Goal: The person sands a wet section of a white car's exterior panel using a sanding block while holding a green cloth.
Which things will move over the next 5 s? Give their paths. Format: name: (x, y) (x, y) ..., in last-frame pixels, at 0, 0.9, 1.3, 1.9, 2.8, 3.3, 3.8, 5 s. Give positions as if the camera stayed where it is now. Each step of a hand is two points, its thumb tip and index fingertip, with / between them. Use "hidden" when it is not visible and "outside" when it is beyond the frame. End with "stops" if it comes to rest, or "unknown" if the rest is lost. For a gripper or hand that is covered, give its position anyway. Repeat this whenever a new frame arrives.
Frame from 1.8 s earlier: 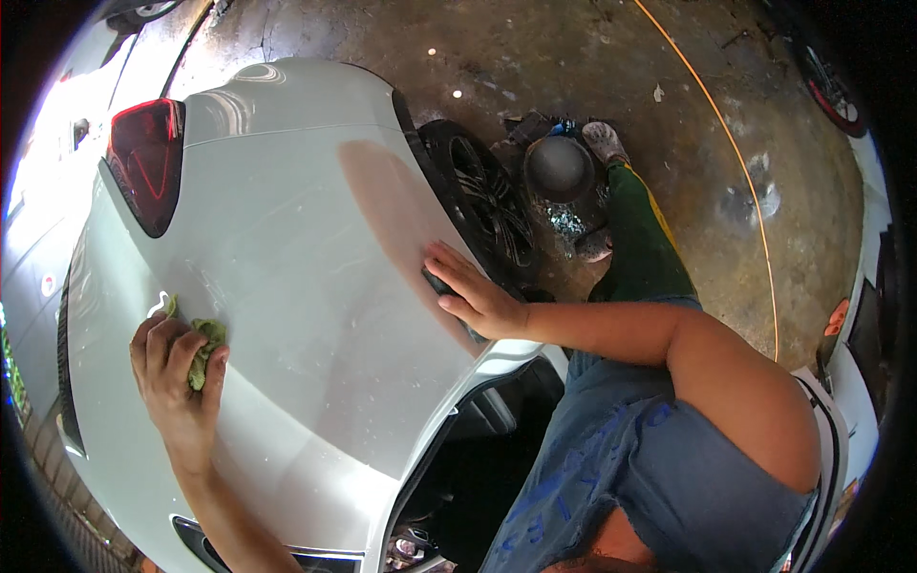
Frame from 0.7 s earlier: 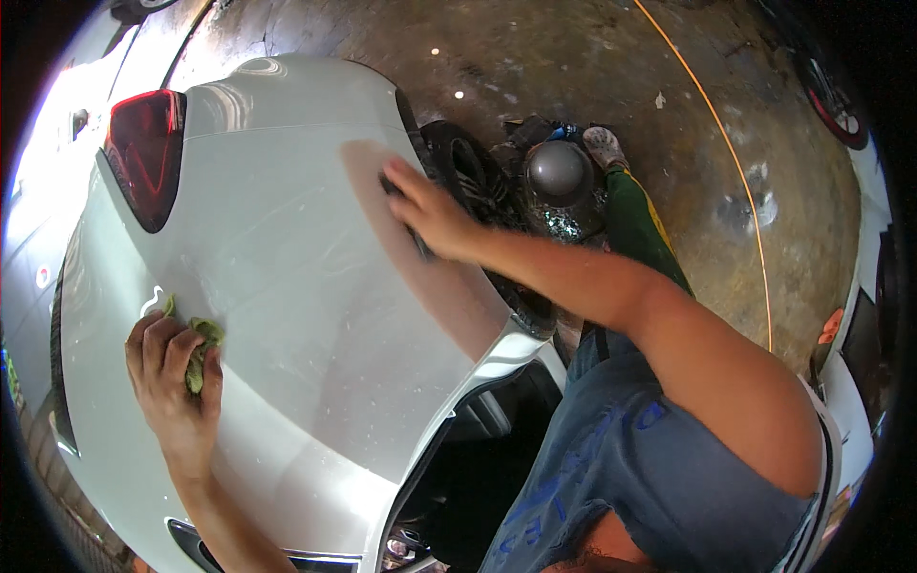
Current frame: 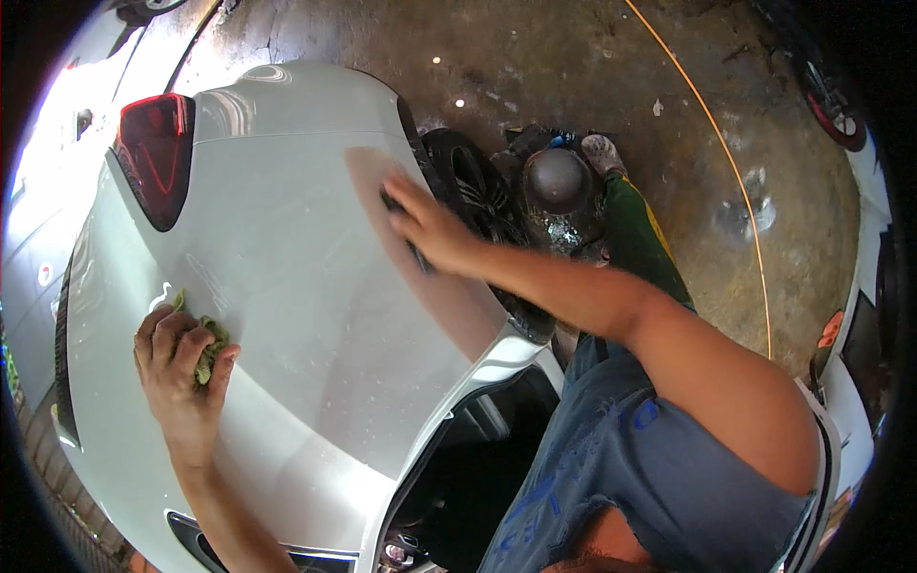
black sanding block: (408, 232) (408, 182) (414, 176) (385, 197) (382, 168) (384, 177) (383, 192) (421, 281)
green cloth: (206, 347) (202, 331) (201, 326) (196, 334) (199, 328) (197, 336) (203, 352) (208, 373)
left hand: (219, 346)/(205, 340) (207, 337)/(200, 318) (211, 336)/(207, 315) (209, 338)/(212, 316) (209, 317)/(203, 307) (198, 325)/(195, 308) (211, 343)/(201, 346) (205, 361)/(207, 355)
right hand: (400, 228)/(393, 192) (398, 180)/(393, 151) (399, 176)/(397, 147) (373, 193)/(368, 160) (368, 163)/(365, 132) (369, 174)/(364, 140) (369, 191)/(362, 157) (403, 262)/(390, 221)

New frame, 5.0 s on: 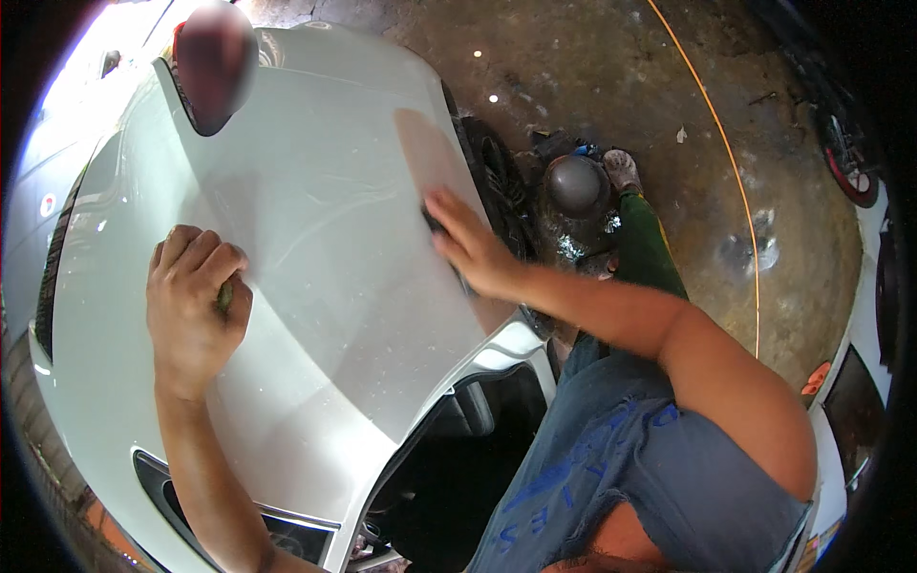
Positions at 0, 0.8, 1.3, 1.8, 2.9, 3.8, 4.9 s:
black sanding block: (447, 248) (435, 211) (435, 229) (448, 246) (446, 227) (478, 292) (453, 218)
left hand: (223, 279)/(228, 270) (225, 267)/(232, 254) (228, 263)/(235, 250) (223, 268)/(231, 257) (222, 256)/(229, 250) stops
right hand: (433, 226)/(427, 185) (425, 199)/(421, 163) (432, 214)/(427, 174) (437, 233)/(429, 193) (437, 205)/(432, 167) (466, 273)/(460, 232) (446, 200)/(443, 165)

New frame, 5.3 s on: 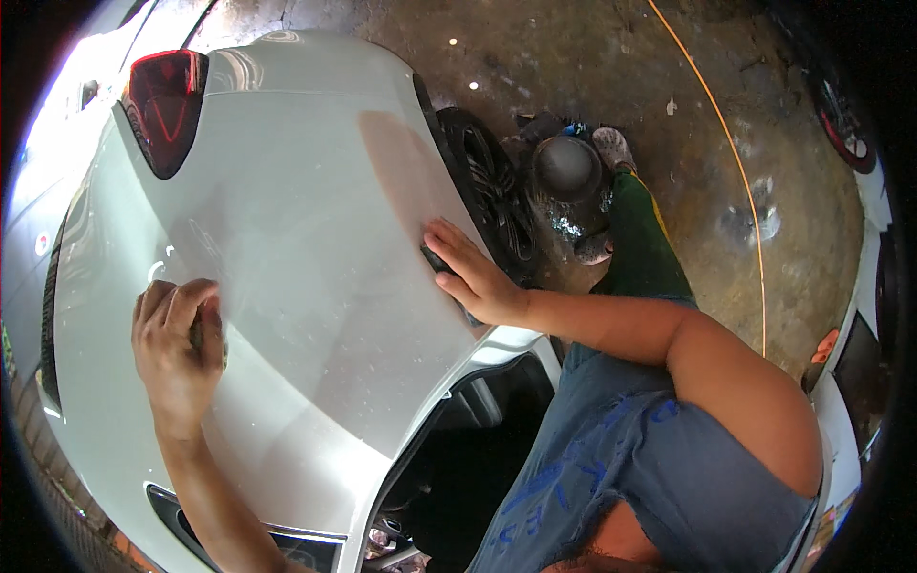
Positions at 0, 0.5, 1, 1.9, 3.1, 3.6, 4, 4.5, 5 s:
black sanding block: (450, 281) (435, 265) (436, 267) (427, 252) (415, 205) (407, 191) (425, 262) (437, 270) (529, 122)
green cloth: (196, 332) (197, 334) (198, 331) (197, 331) (195, 328) (193, 326) (199, 333) (158, 283) (253, 233)
left hand: (202, 304)/(206, 291) (205, 303)/(208, 286) (205, 302)/(209, 285) (203, 300)/(206, 283) (203, 297)/(206, 274) (204, 294)/(206, 271) (207, 305)/(207, 282) (182, 275)/(129, 241) (268, 243)/(252, 191)
right hand: (433, 266)/(419, 226) (420, 247)/(404, 207) (421, 248)/(409, 206) (419, 241)/(404, 200) (402, 190)/(391, 151) (396, 175)/(383, 140) (414, 250)/(396, 210) (422, 262)/(404, 219) (505, 105)/(497, 90)

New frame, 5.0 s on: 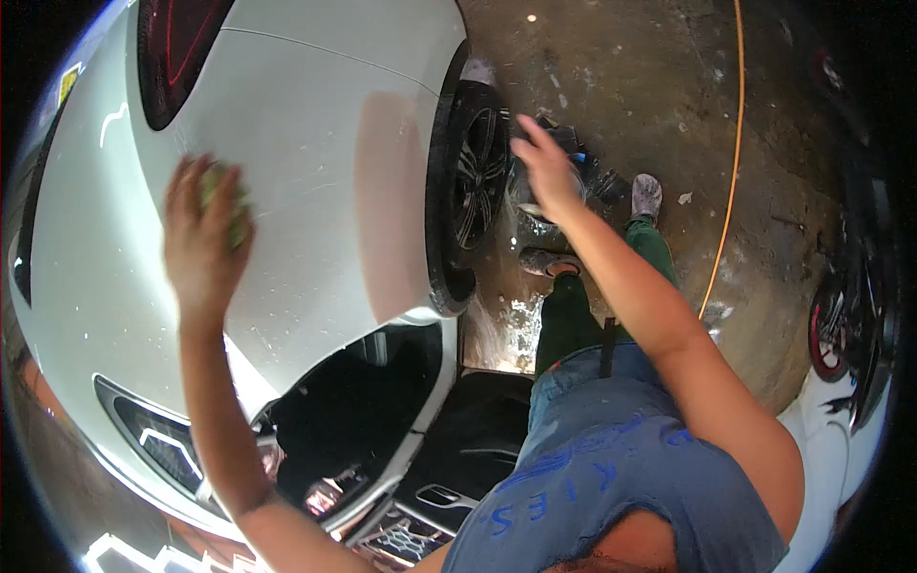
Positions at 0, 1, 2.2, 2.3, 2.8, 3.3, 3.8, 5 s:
black sanding block: (527, 166) (673, 198) (631, 221) (638, 218) (712, 207) (572, 185) (391, 160) (381, 162)
green cloth: (222, 201) (436, 276) hidden hidden (525, 186) (192, 276) (155, 284) (152, 270)
left hand: (234, 208)/(231, 163) (450, 305)/(458, 279) (569, 204)/(561, 197) (574, 205)/(565, 193) (536, 212)/(537, 175) (203, 315)/(201, 255) (173, 304)/(152, 265) (167, 286)/(150, 253)
right hand: (514, 141)/(519, 117) (670, 173)/(663, 161) (620, 205)/(621, 201) (627, 202)/(630, 197) (705, 186)/(709, 171) (566, 173)/(570, 148) (376, 140)/(388, 104) (372, 160)/(379, 124)

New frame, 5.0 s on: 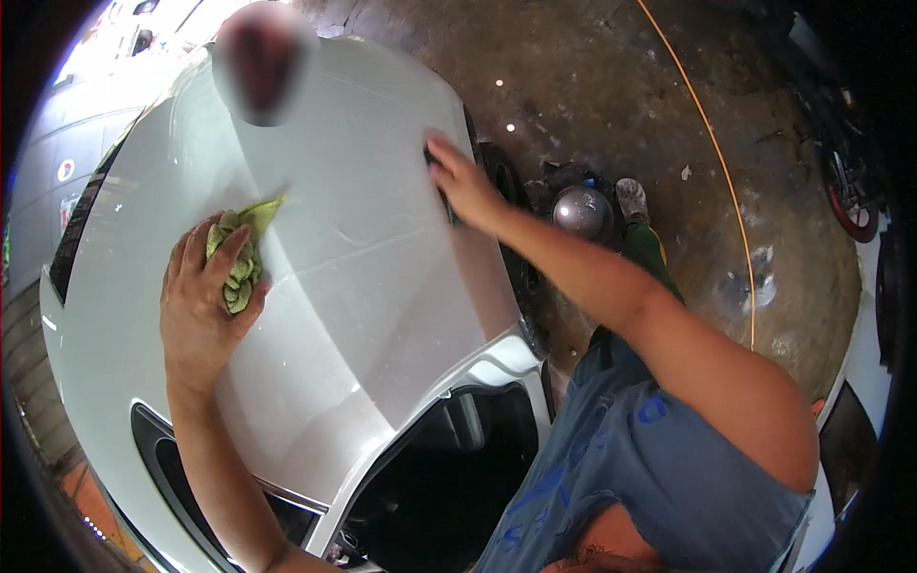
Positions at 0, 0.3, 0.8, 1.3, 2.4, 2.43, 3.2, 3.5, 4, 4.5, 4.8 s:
black sanding block: (441, 186) (444, 170) (453, 147) (446, 152) (456, 261) (459, 262) (441, 181) (446, 168) (448, 160) (449, 155) (451, 248)
green cloth: (238, 258) (234, 259) (243, 247) (240, 253) (237, 281) (237, 277) (236, 274) (236, 271) (236, 268) (236, 267) (232, 285)
left hand: (251, 288)/(242, 230) (251, 283)/(241, 223) (253, 281)/(244, 221) (252, 278)/(244, 222) (260, 300)/(236, 247) (263, 298)/(238, 244) (257, 295)/(236, 244) (256, 289)/(237, 236) (256, 289)/(238, 238) (255, 282)/(237, 238) (250, 294)/(234, 253)
right hand: (433, 185)/(431, 155) (437, 157)/(435, 131) (434, 144)/(433, 120) (430, 141)/(429, 121) (441, 228)/(439, 196) (447, 241)/(445, 207) (431, 176)/(427, 149) (435, 156)/(432, 130) (435, 155)/(431, 130) (434, 149)/(430, 125) (443, 221)/(436, 190)

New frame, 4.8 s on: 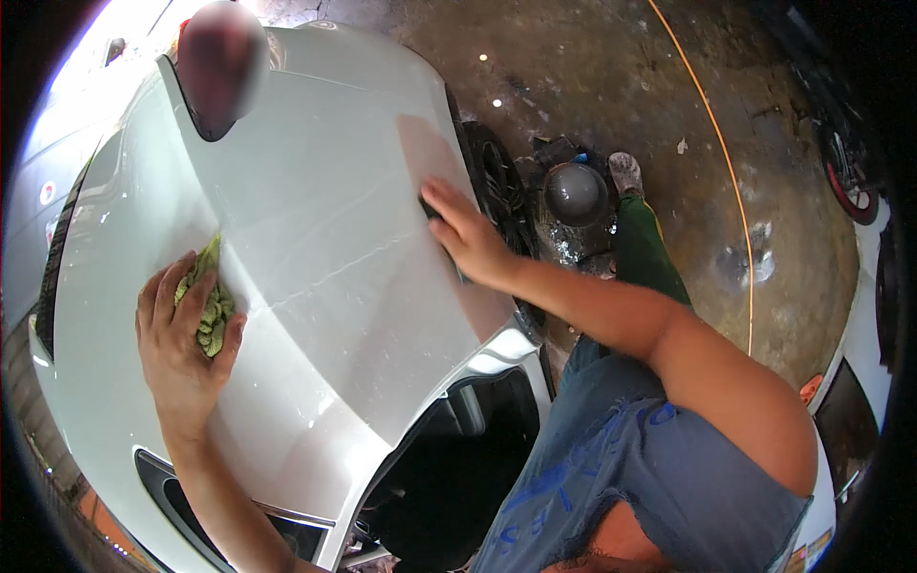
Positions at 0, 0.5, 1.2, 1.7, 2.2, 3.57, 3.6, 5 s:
black sanding block: (444, 238) (442, 219) (429, 152) (429, 189) (433, 210) (439, 210) (444, 232) (448, 237)
right hand: (434, 209)/(426, 175) (432, 195)/(423, 162) (417, 145)/(413, 117) (425, 174)/(418, 142) (431, 187)/(425, 155) (429, 172)/(423, 143) (436, 197)/(428, 164) (443, 205)/(440, 172)

